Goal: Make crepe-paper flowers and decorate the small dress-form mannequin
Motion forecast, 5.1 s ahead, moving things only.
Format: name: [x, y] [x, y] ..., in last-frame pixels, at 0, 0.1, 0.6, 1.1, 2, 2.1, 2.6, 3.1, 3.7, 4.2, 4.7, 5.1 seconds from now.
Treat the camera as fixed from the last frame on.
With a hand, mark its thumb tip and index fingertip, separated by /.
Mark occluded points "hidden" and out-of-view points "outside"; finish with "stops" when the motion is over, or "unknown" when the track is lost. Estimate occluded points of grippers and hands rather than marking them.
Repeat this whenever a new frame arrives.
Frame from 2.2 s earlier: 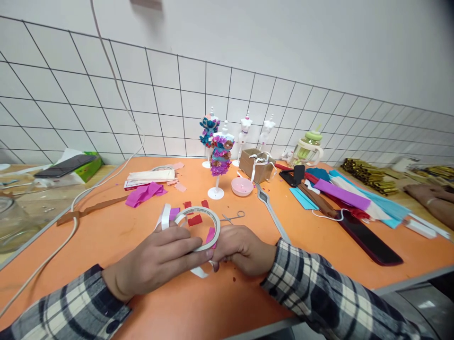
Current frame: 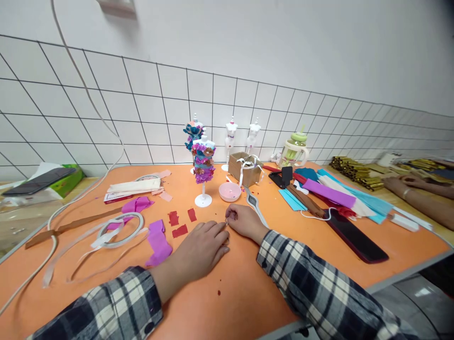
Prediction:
left hand: [229, 248]/[226, 247] [229, 248]/[227, 246] [226, 242]/[230, 235] [223, 243]/[231, 232] [225, 247]/[231, 240] [225, 246]/[230, 236] [224, 243]/[231, 238] [224, 242]/[229, 242] [227, 237]/[228, 241] [221, 237]/[225, 241] [227, 228]/[223, 228] [219, 224]/[221, 229]
right hand: [231, 220]/[227, 218] [231, 220]/[227, 219] [231, 223]/[228, 222] [231, 221]/[228, 221] [232, 221]/[229, 221] [232, 220]/[228, 220] [234, 228]/[228, 228] [235, 229]/[228, 230] [233, 231]/[230, 231] [232, 231]/[231, 231] [228, 221]/[226, 221] [224, 220]/[223, 220]

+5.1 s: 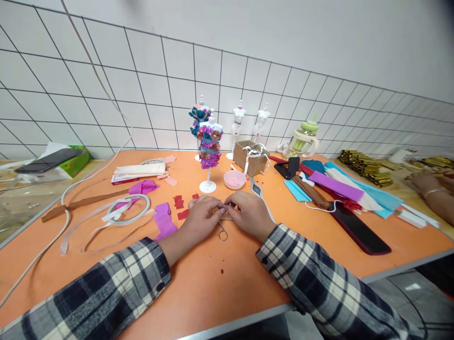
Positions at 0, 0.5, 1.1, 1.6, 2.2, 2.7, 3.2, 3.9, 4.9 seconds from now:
small metal scissors: [221, 226] [221, 226] [222, 217] [223, 200] [203, 235] [198, 235] [200, 236] [200, 235] [197, 246]
small strip of white tape: [223, 207] [219, 204] [193, 208] [186, 203] [203, 212] [204, 213] [203, 214] [199, 217] [199, 218]
left hand: [222, 209]/[224, 214] [219, 208]/[215, 221] [192, 212]/[193, 221] [185, 204]/[188, 215] [197, 216]/[196, 230] [198, 218]/[195, 231] [197, 218]/[193, 231] [196, 218]/[192, 231] [193, 225]/[187, 239]
right hand: [227, 205]/[227, 206] [229, 204]/[226, 207] [234, 219]/[231, 220] [232, 208]/[229, 203] [204, 256]/[206, 237] [201, 264]/[207, 240] [201, 262]/[209, 240] [202, 261]/[211, 241] [202, 269]/[204, 250]

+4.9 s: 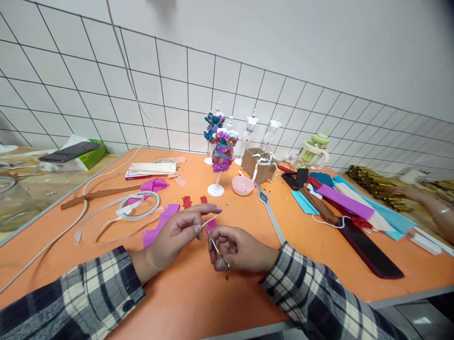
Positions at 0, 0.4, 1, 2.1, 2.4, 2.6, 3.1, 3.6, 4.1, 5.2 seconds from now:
small strip of white tape: [210, 220] [207, 222] [210, 227] [207, 231] [205, 228] [206, 231] stops
left hand: [205, 227]/[197, 240] [206, 228]/[198, 242] [204, 230]/[197, 244] [210, 237]/[208, 250] [207, 231]/[200, 247] [207, 237]/[202, 251] [207, 235]/[202, 250] [208, 235]/[199, 251] stops
right hand: [212, 272]/[212, 252] [210, 271]/[214, 252] [212, 276]/[215, 257] [225, 271]/[211, 256] [221, 271]/[214, 254] [224, 275]/[212, 256] [220, 274]/[216, 258] [222, 274]/[214, 257] [222, 281]/[215, 262] [217, 277]/[215, 260]

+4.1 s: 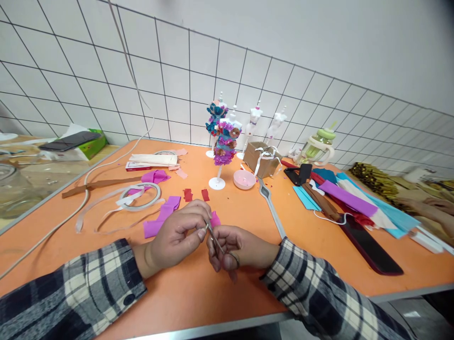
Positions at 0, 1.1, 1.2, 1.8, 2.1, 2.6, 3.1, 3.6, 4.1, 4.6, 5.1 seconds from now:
small metal scissors: [218, 244] [217, 244] [217, 244] [216, 244] [216, 244] [219, 237] [218, 235] [219, 237] [236, 211] [242, 211] [238, 203]
small strip of white tape: [207, 226] [206, 226] [206, 226] [205, 225] [206, 226] [205, 221] [207, 219] [206, 220] [203, 216] hidden hidden
left hand: [211, 230]/[201, 246] [210, 228]/[199, 244] [209, 228]/[198, 244] [210, 228]/[199, 244] [209, 228]/[198, 245] [208, 224]/[200, 240] [211, 221]/[201, 239] [208, 224]/[199, 239] [205, 216]/[197, 232] [206, 218]/[206, 233] [215, 226]/[215, 240]
right hand: [222, 272]/[215, 254] [217, 269]/[216, 252] [218, 269]/[216, 252] [215, 267]/[216, 250] [216, 268]/[214, 250] [219, 256]/[214, 245] [216, 255]/[216, 244] [223, 259]/[215, 247] [229, 228]/[229, 219] [242, 222]/[245, 209] [220, 225]/[217, 218]

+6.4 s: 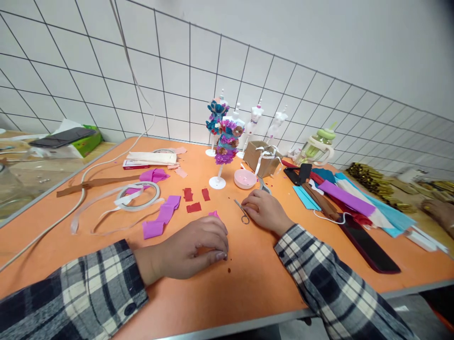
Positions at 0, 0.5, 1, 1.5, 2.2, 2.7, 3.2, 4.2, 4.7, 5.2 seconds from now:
small metal scissors: [243, 210] [234, 211] [230, 219] [231, 218] [233, 219] [233, 217] [232, 211] stops
left hand: [228, 257]/[230, 265] [225, 255]/[228, 264] [222, 238]/[223, 244] [222, 235]/[224, 239] [224, 233]/[223, 239] [226, 233]/[223, 238] [228, 244]/[231, 248] [224, 238]/[222, 242] [224, 235]/[224, 238] [221, 220]/[222, 223]
right hand: [246, 207]/[243, 205] [242, 219]/[233, 212] [236, 225]/[228, 219] [236, 225]/[229, 224] [238, 225]/[228, 221] [239, 224]/[232, 217] [238, 226]/[228, 217] [236, 211]/[233, 211] [239, 216]/[234, 216] [234, 217]/[231, 212]

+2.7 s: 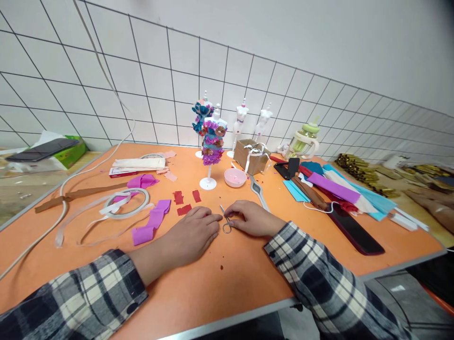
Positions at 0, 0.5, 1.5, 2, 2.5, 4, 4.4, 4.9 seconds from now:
left hand: [217, 232]/[215, 238] [219, 243]/[223, 246] [215, 238]/[215, 242] [215, 234]/[216, 237] [212, 220]/[213, 223] [218, 239]/[227, 223] stops
right hand: [230, 222]/[224, 216] [230, 225]/[220, 217] [228, 211]/[225, 211] [230, 215]/[226, 215] [224, 216]/[222, 211] [236, 216]/[234, 216] [227, 221]/[227, 220] [230, 219]/[227, 213]

